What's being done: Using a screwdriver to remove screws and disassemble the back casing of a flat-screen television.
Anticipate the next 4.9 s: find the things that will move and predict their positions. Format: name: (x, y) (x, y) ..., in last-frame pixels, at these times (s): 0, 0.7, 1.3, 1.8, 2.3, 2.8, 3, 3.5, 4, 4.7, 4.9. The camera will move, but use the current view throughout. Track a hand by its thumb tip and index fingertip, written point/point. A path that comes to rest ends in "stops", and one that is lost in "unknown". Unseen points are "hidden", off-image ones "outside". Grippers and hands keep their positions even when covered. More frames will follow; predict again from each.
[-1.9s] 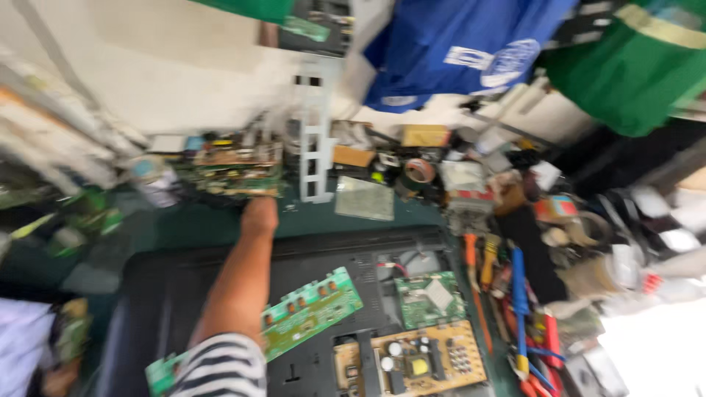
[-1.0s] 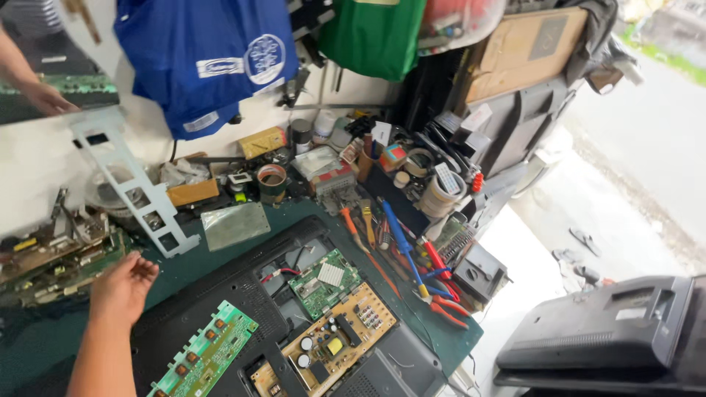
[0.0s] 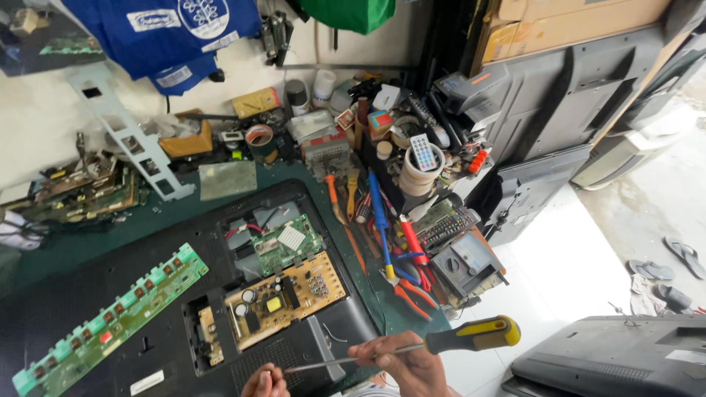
long screwdriver with yellow and black handle: (439, 342) (419, 388) (446, 313) (391, 270) (381, 287) (370, 294) (364, 294) (342, 304) (335, 303) (318, 280) (317, 274)
right hand: (383, 357)/(377, 352) (359, 388)/(352, 389) (380, 312)/(375, 309) (357, 284)/(357, 292) (337, 298)/(341, 305) (330, 305)/(329, 303) (325, 305)/(325, 302) (303, 313)/(310, 307) (303, 313)/(307, 307) (299, 295)/(307, 299) (302, 293)/(301, 291)

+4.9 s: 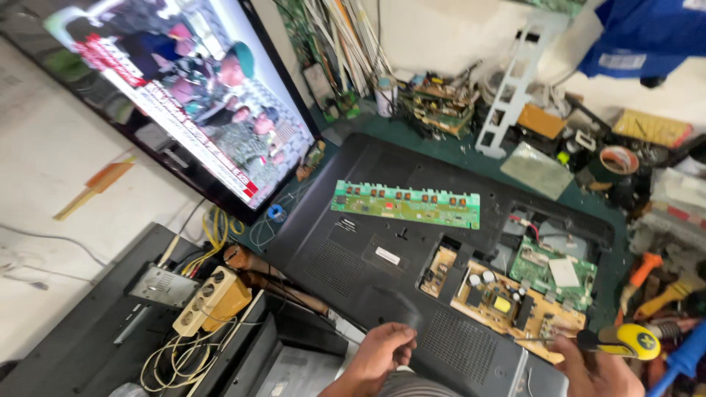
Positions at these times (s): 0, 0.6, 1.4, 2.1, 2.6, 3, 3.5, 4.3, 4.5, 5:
long screwdriver with yellow and black handle: (596, 342) (586, 321) (597, 326) (604, 349) (628, 358) outside outside (563, 313) (524, 257) (514, 243)
left hand: (411, 332)/(413, 338) (411, 328)/(416, 329) (413, 333)/(427, 332) (420, 334)/(429, 330) (428, 323)/(437, 323) (421, 312)/(427, 320) (421, 313)/(426, 319) (413, 296)/(410, 281) (401, 305)/(403, 292) (400, 303)/(404, 292)
right hand: (560, 337)/(558, 334) (563, 317)/(589, 302) (575, 325)/(595, 324) (574, 342)/(588, 339) (586, 350)/(596, 343) outside outside (500, 277)/(505, 280) (480, 247)/(484, 246) (475, 239)/(477, 237)

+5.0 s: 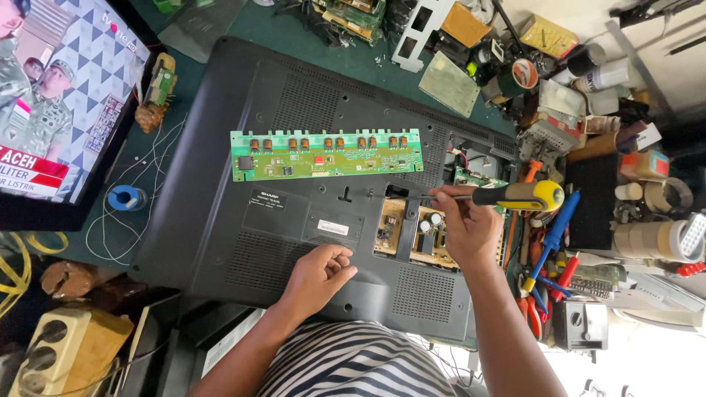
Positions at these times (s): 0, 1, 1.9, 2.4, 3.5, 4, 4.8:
long screwdriver with yellow and black handle: (488, 196) (471, 169) (476, 162) (468, 166) hidden hidden (581, 368)
left hand: (351, 271)/(349, 254) (349, 268)/(347, 253) (346, 266)/(344, 254) (347, 266)/(346, 256) (368, 74)/(375, 67) (359, 67)/(358, 71) (383, 184)/(388, 182)
right hand: (441, 194)/(442, 191) (435, 178)/(441, 175) (444, 167)/(467, 171) (454, 179)/(457, 163) unknown

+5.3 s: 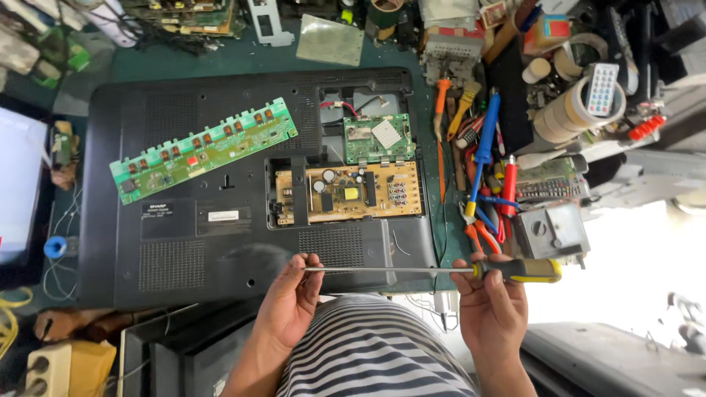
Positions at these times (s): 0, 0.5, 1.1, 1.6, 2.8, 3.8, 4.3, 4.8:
long screwdriver with yellow and black handle: (483, 270) (491, 284) (435, 258) (324, 207) (306, 204) (272, 189) (266, 200) (263, 205)
left hand: (299, 263)/(307, 260) (304, 274)/(308, 273) (288, 260)/(304, 261) (236, 243)/(254, 247) (241, 242)/(257, 246) (242, 250)/(262, 241) (243, 245)/(257, 245) (245, 252)/(255, 253)
right hand: (493, 275)/(492, 259) (497, 292)/(500, 272) (381, 257)/(396, 253) (291, 215)/(297, 209) (277, 207)/(279, 204) (255, 205)/(265, 174) (247, 214)/(268, 188) (250, 221)/(257, 206)

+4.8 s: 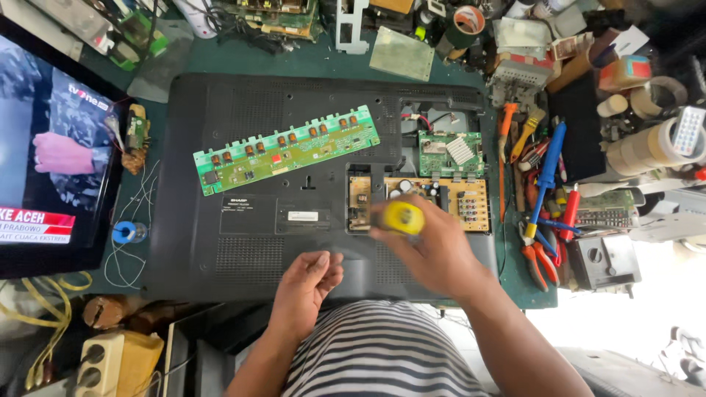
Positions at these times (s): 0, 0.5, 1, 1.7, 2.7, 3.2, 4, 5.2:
long screwdriver with yellow and black handle: (388, 217) (560, 315) (602, 342) (593, 307) (591, 163) (573, 141) (552, 128) (569, 129)
left hand: (323, 258)/(330, 259) (358, 265)/(366, 267) (386, 262)/(390, 261) (382, 270)/(391, 273) (326, 262)/(331, 248) (326, 268)/(329, 253) (332, 286)/(337, 271) (337, 281)/(343, 273)
right hand: (375, 232)/(380, 217) (577, 323)/(568, 304) (608, 356)/(614, 337) (533, 305)/(539, 299) (550, 162)/(552, 165) (537, 149)/(541, 154) (526, 141)/(538, 149) (550, 138)/(566, 128)

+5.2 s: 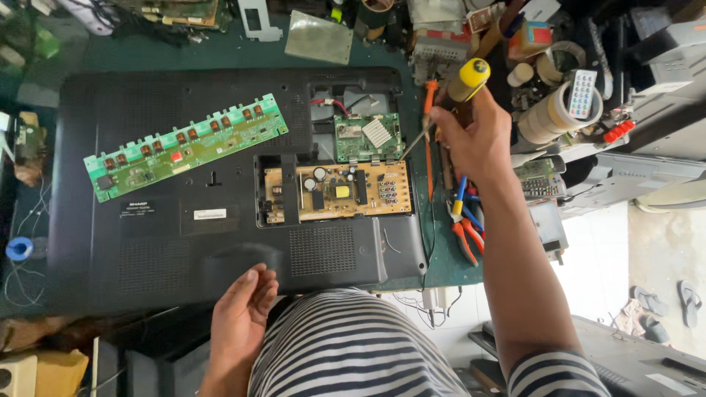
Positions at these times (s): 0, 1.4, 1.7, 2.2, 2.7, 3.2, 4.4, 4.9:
long screwdriver with yellow and black handle: (450, 99) (436, 300) (433, 292) (510, 246) (505, 213) (488, 200) (461, 183) (460, 181)
left hand: (252, 276)/(262, 268) (272, 253)/(281, 256) (274, 258)/(279, 259) (285, 246)/(290, 237) (253, 253)/(251, 248) (252, 253)/(249, 247) (253, 251)/(248, 243) (393, 247)/(389, 246)
right hand: (433, 110)/(448, 99) (437, 310)/(449, 294) (434, 303)/(446, 287) (459, 231)/(468, 235) (464, 211)/(474, 210) (444, 202)/(459, 203) (437, 194)/(440, 198) (432, 193)/(460, 182)

